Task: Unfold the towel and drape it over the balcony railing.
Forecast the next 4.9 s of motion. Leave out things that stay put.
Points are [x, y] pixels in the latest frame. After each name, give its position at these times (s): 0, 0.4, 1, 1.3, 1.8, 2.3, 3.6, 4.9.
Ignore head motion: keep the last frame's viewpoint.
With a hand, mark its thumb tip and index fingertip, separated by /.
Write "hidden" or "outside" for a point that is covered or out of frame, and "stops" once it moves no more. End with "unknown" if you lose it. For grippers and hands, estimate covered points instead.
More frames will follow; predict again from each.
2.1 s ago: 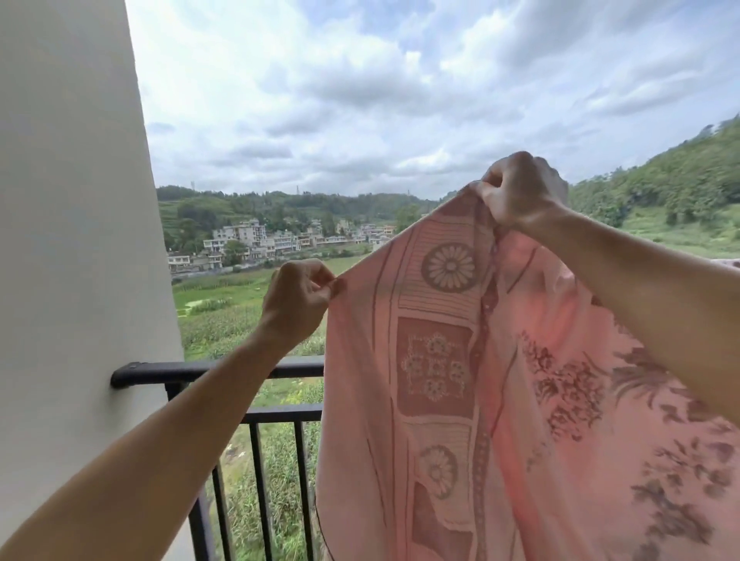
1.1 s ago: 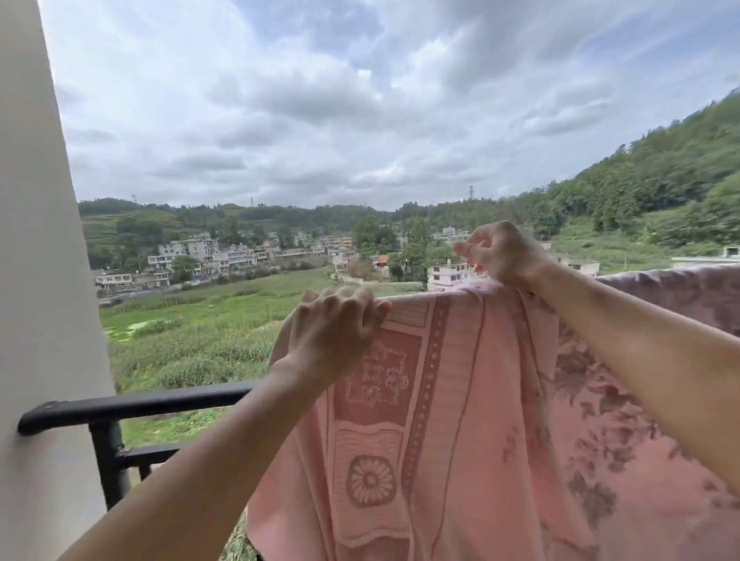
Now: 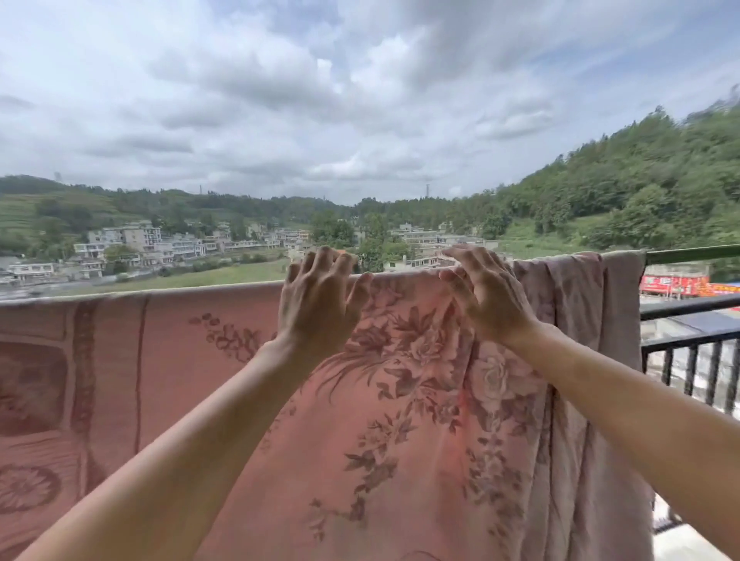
pink floral towel: [358, 411] [437, 376] [514, 351] [559, 343] [605, 350] [634, 346] [695, 338] outside
left hand: [365, 274]/[348, 259] [480, 261]/[454, 265] [601, 245]/[587, 246] [649, 242]/[627, 232] [644, 236]/[604, 258] [640, 235]/[604, 261] outside outside
right hand: [443, 270]/[445, 247] [574, 264]/[576, 256] [672, 249]/[670, 248] [682, 247]/[678, 248] outside [724, 231]/outside outside outside

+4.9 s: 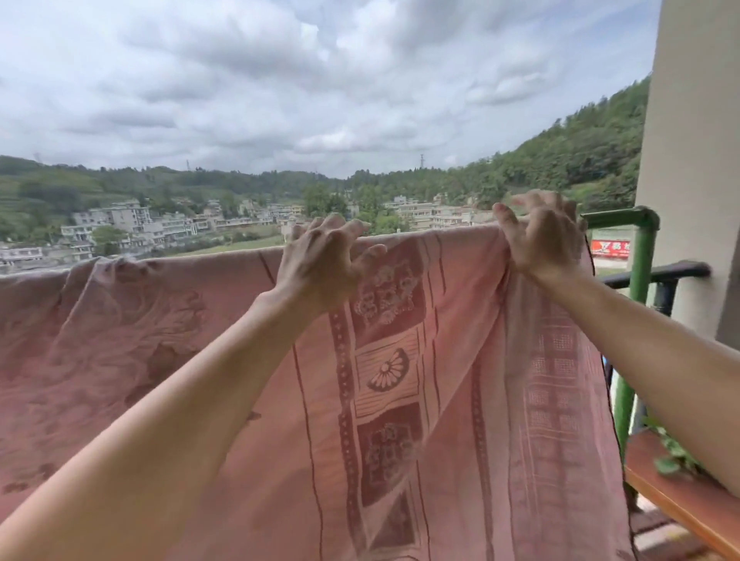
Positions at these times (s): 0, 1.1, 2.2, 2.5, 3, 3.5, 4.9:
pink floral towel: [301, 399] [434, 341] [384, 408] [317, 418] [182, 397] [314, 357] [555, 346]
left hand: [382, 244]/[367, 228] [533, 221]/[518, 218] [359, 202]/[404, 210] [311, 181]/[342, 189] [224, 221]/[223, 234] [273, 214]/[268, 245] [607, 200]/[592, 218]
right hand: [495, 207]/[513, 206] [577, 200]/[586, 222] [475, 231]/[448, 221] [406, 219]/[401, 224] [307, 206]/[307, 212] [549, 148]/[543, 162] [678, 201]/[668, 203]

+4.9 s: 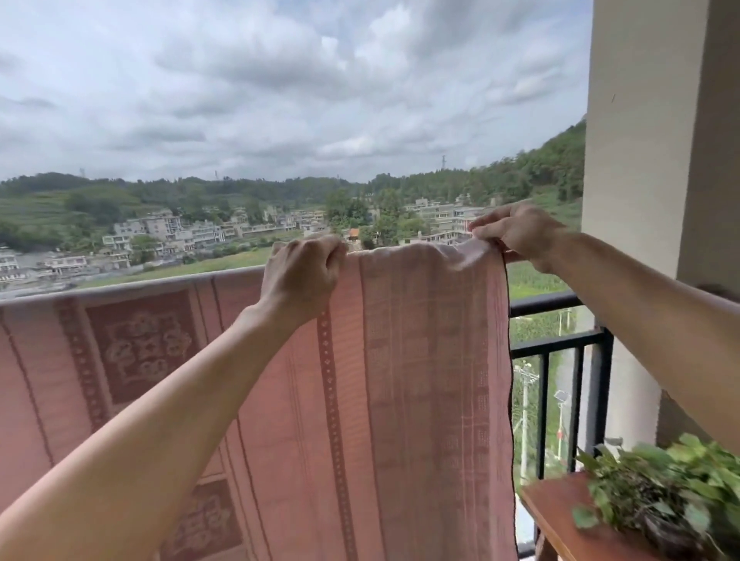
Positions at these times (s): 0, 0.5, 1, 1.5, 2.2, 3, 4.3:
pink floral towel: [277, 416] [286, 448] [149, 489] [149, 489] [149, 489] [149, 489] outside
left hand: [343, 241]/[339, 260] [347, 245]/[347, 253] [264, 358]/[263, 345] outside unknown
right hand: [478, 233]/[471, 234] [520, 203]/[521, 198] [391, 277]/[380, 268] outside outside unknown

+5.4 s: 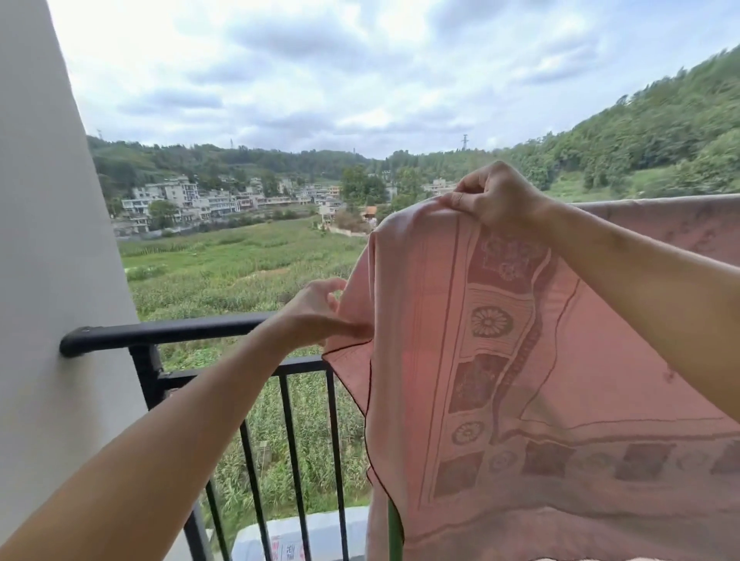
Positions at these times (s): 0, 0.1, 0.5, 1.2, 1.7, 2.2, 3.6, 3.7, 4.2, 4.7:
pink floral towel: [567, 382] [568, 379] [535, 357] [552, 363] [550, 368] [540, 381] [659, 377] stops
left hand: [374, 334]/[360, 296] [370, 330]/[357, 271] [322, 228]/[327, 227] [364, 271]/[364, 275] [304, 195]/[295, 186] [290, 218]/[289, 224] [577, 324]/[576, 299] [640, 361]/[631, 332] outside outside
right hand: [440, 197]/[448, 215] [441, 196]/[450, 216] [377, 244]/[376, 202] [388, 209]/[390, 208] [425, 202]/[427, 212] [419, 214]/[426, 212] [685, 295]/[678, 271] outside outside outside

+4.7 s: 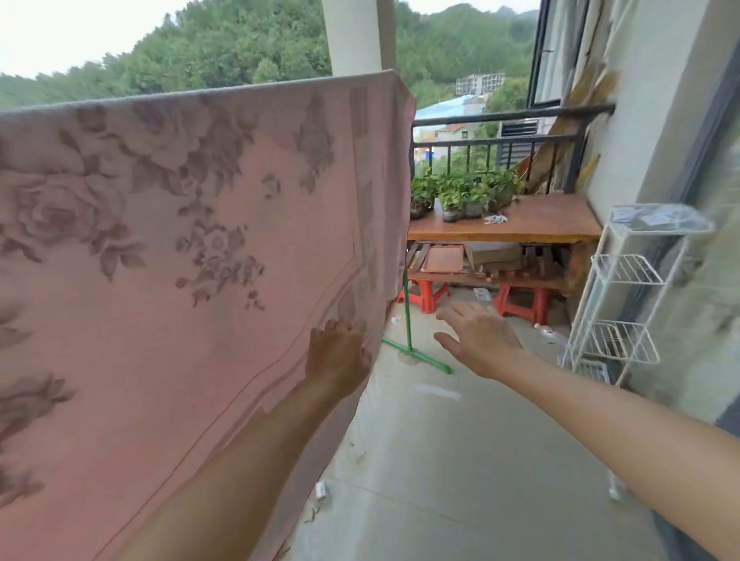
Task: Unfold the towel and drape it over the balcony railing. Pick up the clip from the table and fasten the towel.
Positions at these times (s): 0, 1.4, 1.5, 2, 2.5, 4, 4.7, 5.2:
pink floral towel: [185, 289] [185, 289] [185, 289] [185, 289] [185, 289] [185, 289] [403, 126] [392, 132]
white plastic clip: hidden [501, 219] [501, 219] [501, 219] [501, 219] [429, 145] hidden hidden
white plastic clip: hidden [490, 221] [490, 221] [490, 221] [491, 221] [425, 138] [404, 97] [387, 66]
left hand: [363, 346]/[361, 328] [487, 191]/[482, 192] [490, 192]/[486, 192] [486, 203]/[481, 206] [491, 218]/[484, 223] [426, 144]/[422, 135] [405, 78]/[394, 59] [388, 72]/[383, 67]
right hand: [436, 333]/[438, 318] [512, 183]/[517, 181] [514, 185]/[518, 183] [506, 198]/[508, 199] [499, 218]/[504, 219] [429, 145]/[423, 143] [398, 67]/[392, 63] [403, 97]/[395, 92]

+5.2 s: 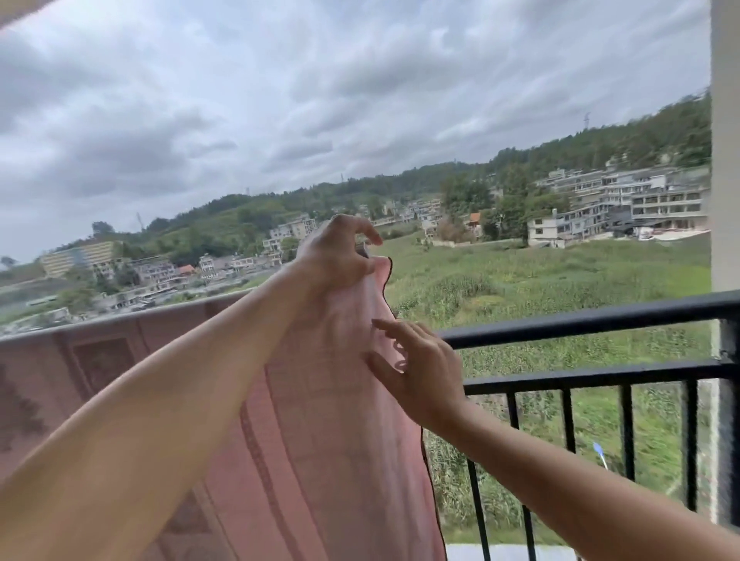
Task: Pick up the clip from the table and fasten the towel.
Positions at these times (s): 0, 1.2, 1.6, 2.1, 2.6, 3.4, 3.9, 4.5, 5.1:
pink floral towel: [266, 428] [287, 417] [273, 412] [255, 419] [233, 442] [233, 442] [233, 442] [280, 431] [281, 440]
white plastic clip: hidden [458, 359] [422, 312] [375, 322] [375, 350] [381, 353] stops
white plastic clip: [362, 249] [362, 279] [359, 279] [359, 279] [347, 252] [341, 484] [458, 519] outside outside
left hand: [391, 258]/[387, 241] [368, 310]/[360, 302] [372, 308]/[366, 299] [375, 310]/[367, 300] [384, 274]/[363, 274] [336, 474]/[343, 472] [416, 480]/[442, 461] [449, 481]/[448, 479] [415, 558]/[450, 549]
right hand: [363, 351]/[372, 321] [428, 334]/[451, 317] [432, 309]/[441, 289] [392, 312]/[390, 304] [391, 346]/[401, 318] [344, 517]/[354, 505] [454, 530]/[481, 530] outside outside

